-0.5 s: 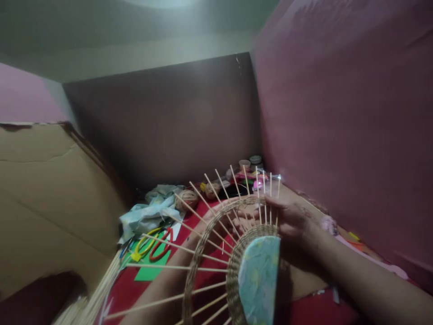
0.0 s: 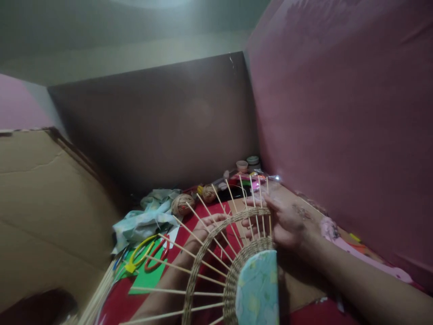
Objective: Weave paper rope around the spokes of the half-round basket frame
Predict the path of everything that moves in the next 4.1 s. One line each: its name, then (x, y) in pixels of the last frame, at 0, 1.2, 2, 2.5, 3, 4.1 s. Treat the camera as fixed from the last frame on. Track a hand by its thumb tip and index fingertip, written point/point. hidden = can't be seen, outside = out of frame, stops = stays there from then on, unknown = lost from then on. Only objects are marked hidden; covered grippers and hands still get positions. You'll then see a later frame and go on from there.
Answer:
thin tan paper rope strand: (223, 226) (221, 229) (207, 206) (208, 201) hidden (219, 226)
left hand: (225, 221)/(230, 219) (216, 226)/(215, 226) (185, 203)/(189, 203) (187, 196)/(193, 195) unknown
right hand: (261, 197)/(245, 202) (252, 218)/(243, 211) (252, 218)/(246, 211) (252, 218)/(242, 209) (253, 219)/(243, 208) (257, 213)/(251, 204)

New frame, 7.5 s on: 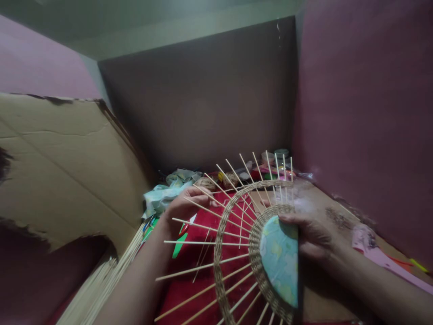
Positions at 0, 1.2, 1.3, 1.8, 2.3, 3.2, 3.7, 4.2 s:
half-round woven basket frame with spokes: (252, 242) (252, 244) (252, 244) (253, 239) (253, 238) (253, 236) (254, 228) (254, 229)
thin tan paper rope strand: (227, 195) (215, 177) (214, 181) (231, 222) (239, 210) (243, 202) stops
left hand: (209, 199)/(213, 201) (192, 179)/(195, 182) (191, 182)/(191, 187) (211, 220)/(208, 224) (224, 220)/(235, 207) (237, 191)/(238, 193) (235, 190)/(236, 191) (229, 194)/(230, 195)

